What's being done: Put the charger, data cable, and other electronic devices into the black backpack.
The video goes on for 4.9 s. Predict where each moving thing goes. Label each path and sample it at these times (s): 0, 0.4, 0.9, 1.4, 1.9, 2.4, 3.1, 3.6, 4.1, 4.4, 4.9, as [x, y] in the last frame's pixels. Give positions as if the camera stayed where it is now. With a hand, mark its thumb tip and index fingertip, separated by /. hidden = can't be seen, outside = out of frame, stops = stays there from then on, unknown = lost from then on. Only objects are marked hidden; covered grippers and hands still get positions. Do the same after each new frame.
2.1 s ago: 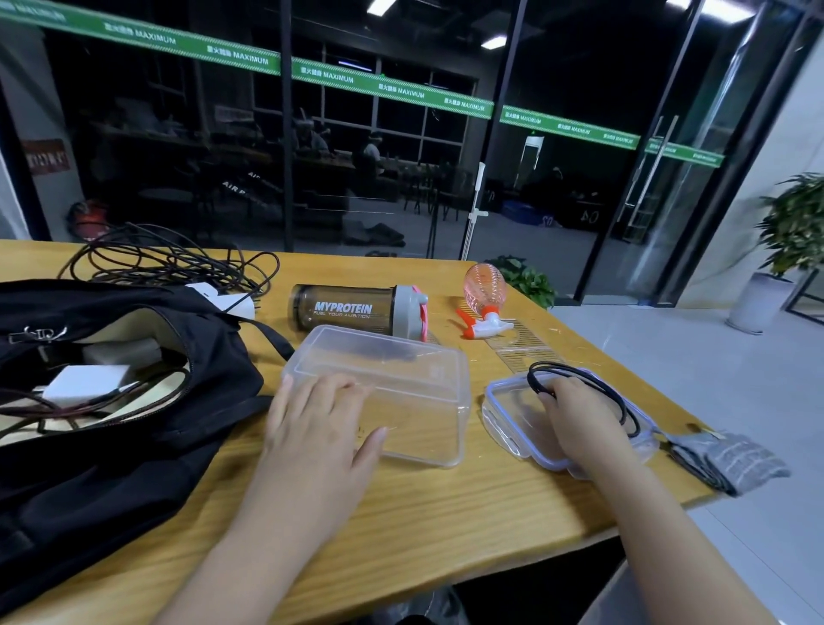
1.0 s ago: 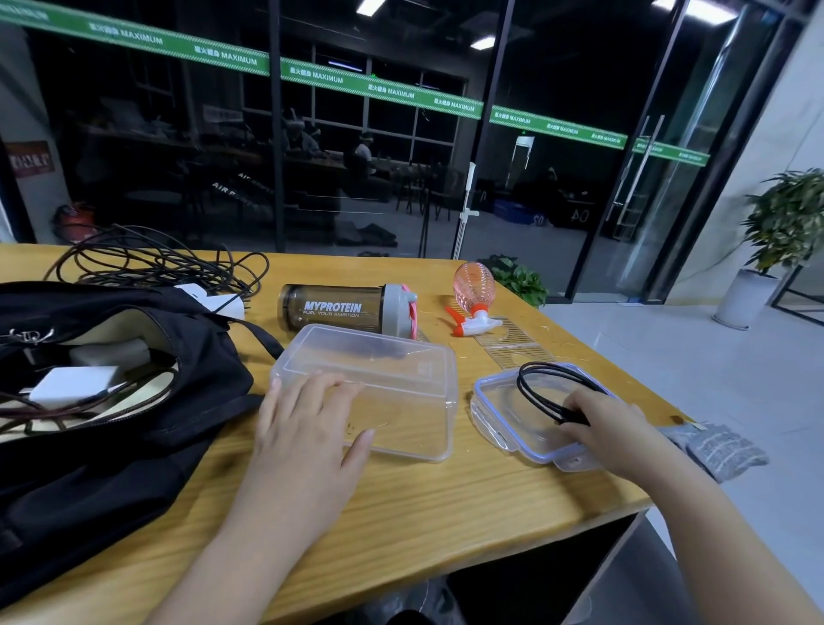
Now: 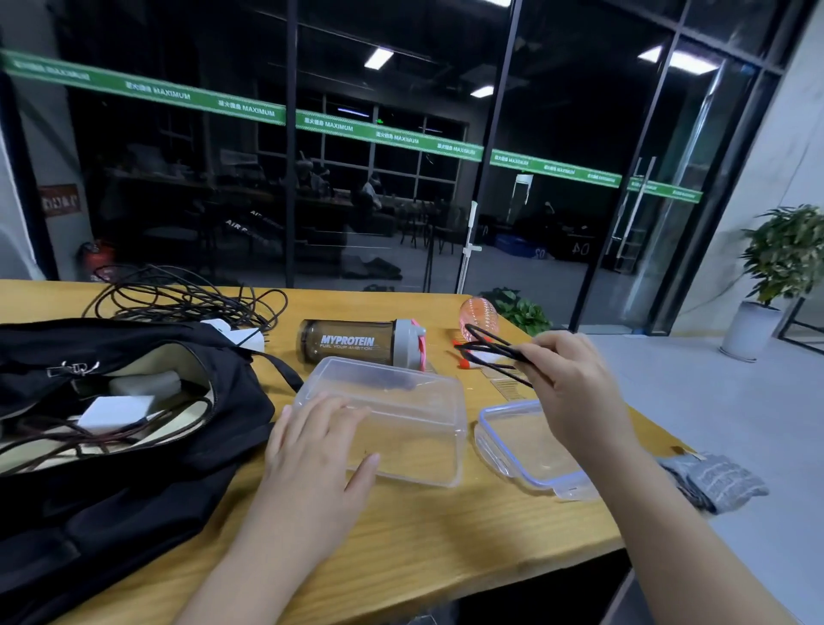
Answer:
black backpack: [116, 451] [116, 451] [16, 467] [33, 476] [45, 472] [45, 474] [24, 496] [13, 487] outside [6, 479] [3, 487]
small coiled black cable: [496, 354] [335, 313] [187, 310] [85, 344] [61, 354] [23, 422] [10, 445] stops
left hand: [372, 452]/[370, 421] [299, 433]/[299, 402] [43, 405]/[64, 381] [24, 434]/[20, 426] outside outside/[5, 315] [78, 476]/[97, 467] [51, 430]/[33, 441] [56, 370]/outside [89, 347]/[101, 351] [152, 381]/[153, 339]
right hand: [526, 360]/[520, 351] [377, 297]/[368, 281] [212, 283]/[202, 271] [115, 319]/[97, 314] [100, 337]/[90, 337] [19, 425]/[1, 397] [166, 456]/[160, 447] [214, 404]/[162, 385] [175, 328]/[160, 321] [157, 346]/[171, 322] [222, 397]/[216, 422]

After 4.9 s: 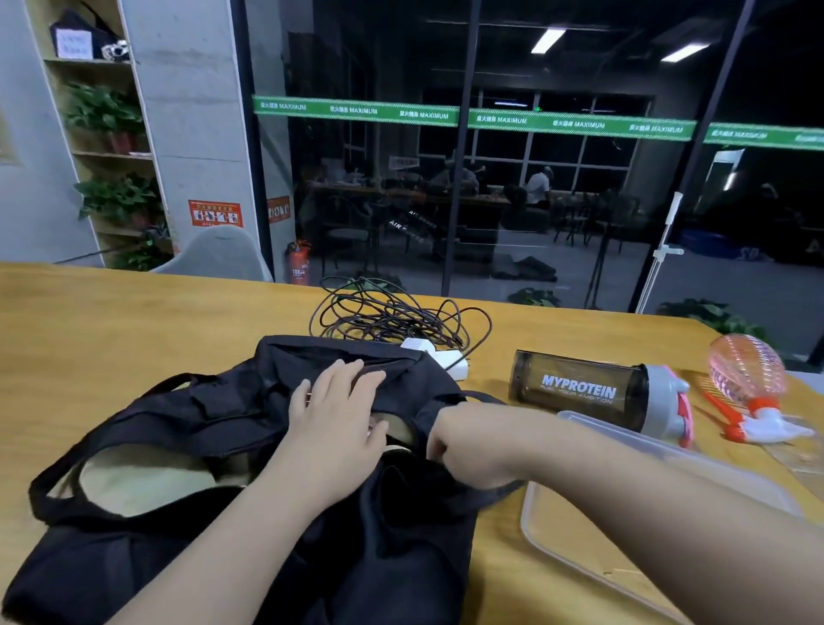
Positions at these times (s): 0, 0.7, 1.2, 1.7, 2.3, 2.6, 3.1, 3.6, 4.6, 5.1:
black backpack: [264, 496] [263, 496] [253, 512] [241, 515] [247, 493] [286, 480] [286, 480] [286, 480] [286, 480] [283, 490]
white charger block: [417, 347] [417, 347] [417, 347] [417, 347] [417, 347] [419, 346] [414, 352] [382, 326] [289, 477] [288, 464]
white charger block: [451, 365] [458, 371] [453, 371] [440, 354] [462, 347] [458, 339] [463, 339] [455, 340] [341, 448] [340, 483]
left hand: [382, 412]/[381, 365] [386, 446]/[381, 399] [380, 438]/[377, 395] [377, 427]/[373, 388] [390, 385]/[398, 352] [419, 323]/[410, 299] [423, 358]/[402, 350] [402, 341]/[378, 305] [301, 475]/[293, 422] [287, 448]/[300, 404]
right hand: [456, 450]/[446, 475] [428, 371]/[406, 341] [434, 376]/[408, 339] [416, 350]/[410, 338] [438, 334]/[438, 337] [455, 350]/[440, 338] [469, 347]/[446, 327] [458, 356]/[436, 316] [340, 472]/[327, 409] [337, 504]/[325, 452]

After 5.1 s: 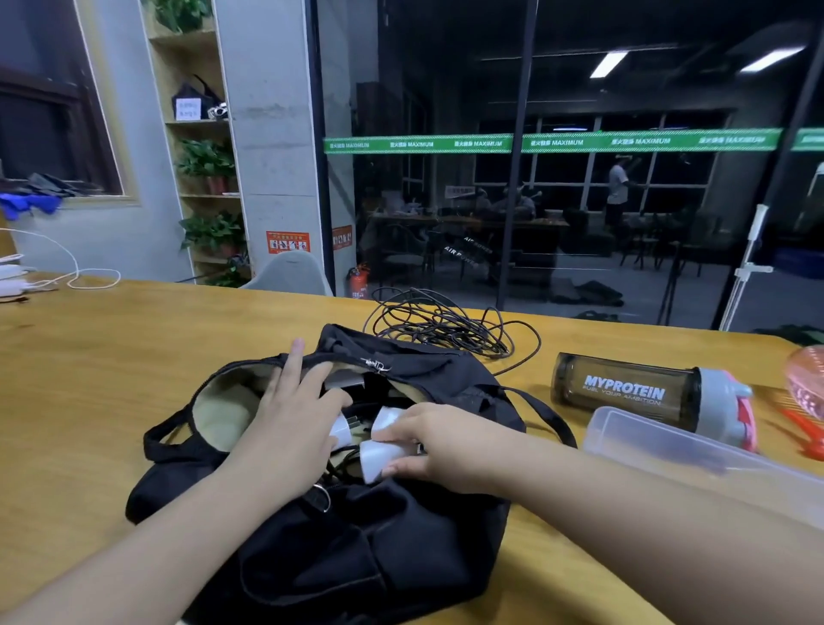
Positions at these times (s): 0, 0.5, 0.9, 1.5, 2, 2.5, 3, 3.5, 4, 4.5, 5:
black backpack: [335, 483] [358, 476] [364, 483] [364, 483] [356, 476] [355, 475] [341, 469] [339, 467] [338, 462] [344, 455] [348, 444]
tangled bundle of black cables: [444, 325] [444, 325] [444, 325] [444, 325] [444, 325] [420, 320] [421, 324] [406, 326] [409, 325] [414, 317] [436, 259]
white charger block: [384, 459] [364, 453] stops
left hand: [339, 422]/[351, 386] [339, 370]/[337, 321] [343, 367]/[330, 314] [371, 356]/[357, 308] [369, 365]/[361, 332] [353, 369]/[358, 335] [350, 368]/[358, 338] [354, 369]/[361, 342] [353, 367]/[360, 339] [348, 367]/[357, 338] [349, 363]/[348, 333]
right hand: [379, 468]/[370, 428] [424, 443]/[425, 375] [431, 434]/[433, 424] [434, 377]/[436, 350] [437, 303]/[459, 273] [421, 328]/[456, 302] [410, 339]/[445, 311] [416, 346]/[431, 335] [424, 350]/[437, 316] [448, 317]/[445, 317] [468, 257]/[465, 261]

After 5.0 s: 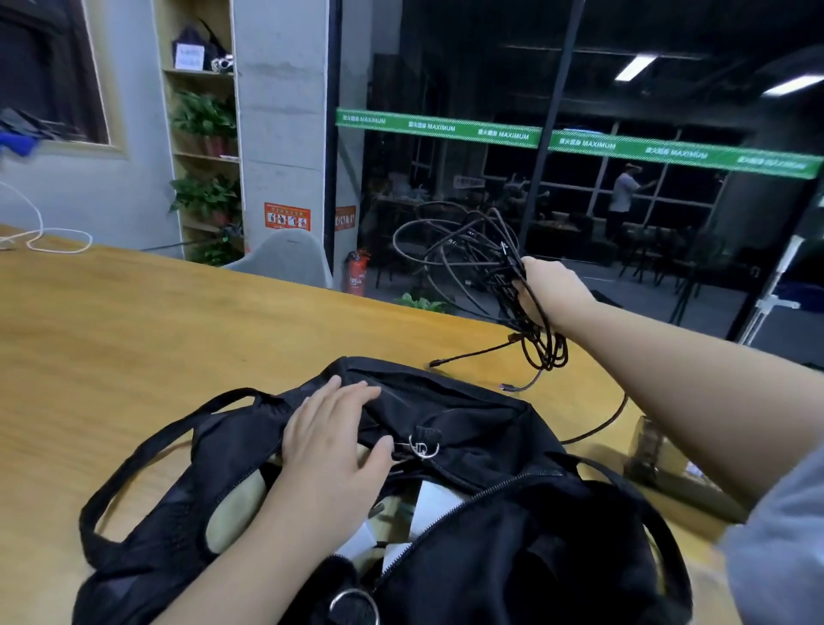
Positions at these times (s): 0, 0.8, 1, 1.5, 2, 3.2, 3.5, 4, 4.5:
black backpack: [360, 509] [451, 519] [433, 553] outside hidden hidden hidden hidden hidden
tangled bundle of black cables: [489, 277] [538, 65] [531, 116] [517, 157] [621, 78] [738, 72] [699, 134] [548, 269] [442, 374]
left hand: [384, 424]/[382, 375] [398, 468]/[382, 496] [324, 515]/[338, 489] [261, 433]/[280, 392] [465, 443]/[411, 471] [646, 384]/[665, 330] [595, 391]/[636, 339] [456, 379]/[524, 368] [430, 407]/[463, 385]
right hand: [528, 278]/[522, 282] [576, 96]/[565, 118] [557, 138]/[544, 154] [543, 179]/[528, 207] [642, 109]/[616, 128] [794, 84]/[752, 98] [741, 146]/[705, 159] [577, 277]/[562, 289] [465, 370]/[452, 383]

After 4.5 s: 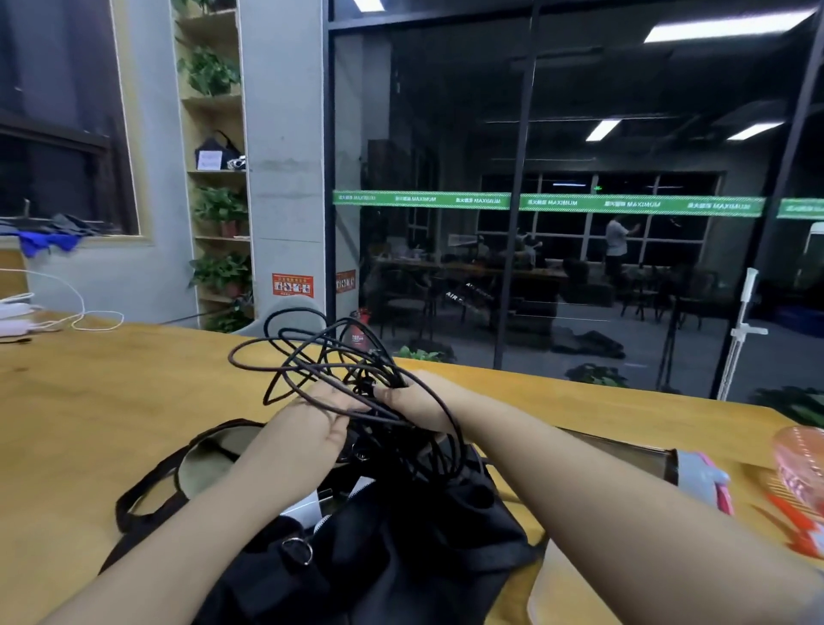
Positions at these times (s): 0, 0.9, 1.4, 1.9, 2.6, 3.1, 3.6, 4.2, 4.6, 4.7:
black backpack: [328, 535] [333, 535] [322, 532] [313, 530] [311, 539] [306, 548] [311, 546] [309, 551] [310, 563] [310, 567]
tangled bundle of black cables: [367, 393] [402, 336] [387, 348] [351, 371] [353, 436] [345, 432] [353, 461] [345, 473] [353, 456] [353, 458]
left hand: [346, 410]/[371, 396] [298, 453]/[306, 459] [266, 411]/[295, 383] [250, 371]/[294, 352] [215, 403]/[292, 347] [214, 396]/[279, 346] [227, 406]/[275, 381] [248, 421]/[310, 391] [265, 507]/[251, 494] [272, 514]/[254, 499]
right hand: [371, 385]/[370, 397] [408, 345]/[414, 365] [385, 349]/[375, 370] [372, 388]/[358, 382] [439, 408]/[407, 399] [426, 407]/[389, 375] [399, 427]/[340, 429] [383, 432]/[362, 441] [384, 434]/[360, 440] [375, 450]/[362, 436]

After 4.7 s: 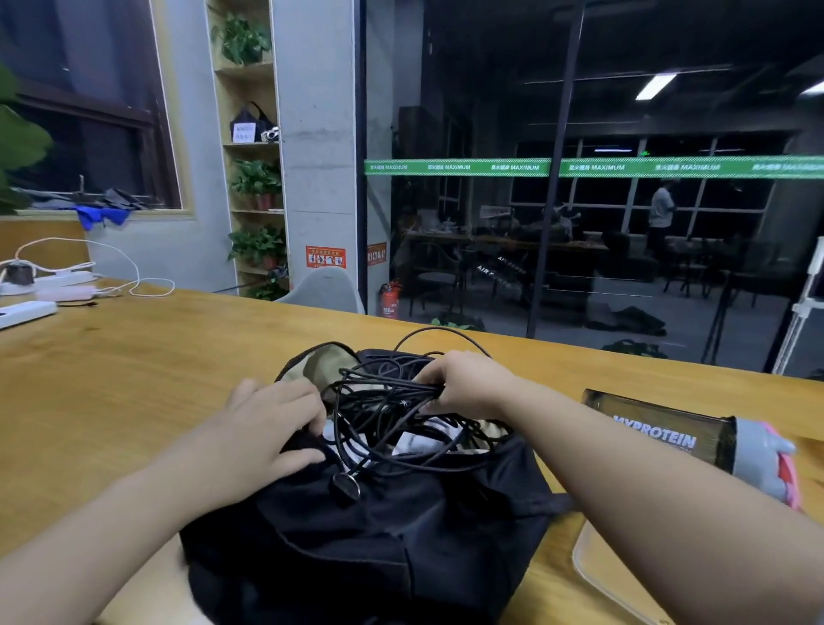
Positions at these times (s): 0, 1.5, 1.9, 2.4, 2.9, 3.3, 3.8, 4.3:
black backpack: [367, 503] [363, 491] [363, 498] [371, 481] [360, 486] [360, 487] [347, 493] [344, 506]
tangled bundle of black cables: [399, 412] [415, 425] [401, 437] [384, 441] [420, 449] [421, 450] [416, 451] [441, 462]
left hand: [329, 454]/[312, 440] [349, 348]/[349, 352] [317, 356]/[334, 348] [353, 329]/[372, 310] [370, 409]/[392, 371] [366, 416]/[390, 377] [370, 409]/[386, 370] [383, 441]/[447, 397]
right hand: [420, 405]/[407, 393] [461, 372]/[462, 353] [443, 380]/[407, 361] [396, 396]/[376, 371] [465, 382]/[455, 368] [503, 392]/[497, 392] [453, 389]/[445, 399] [446, 423]/[441, 423]

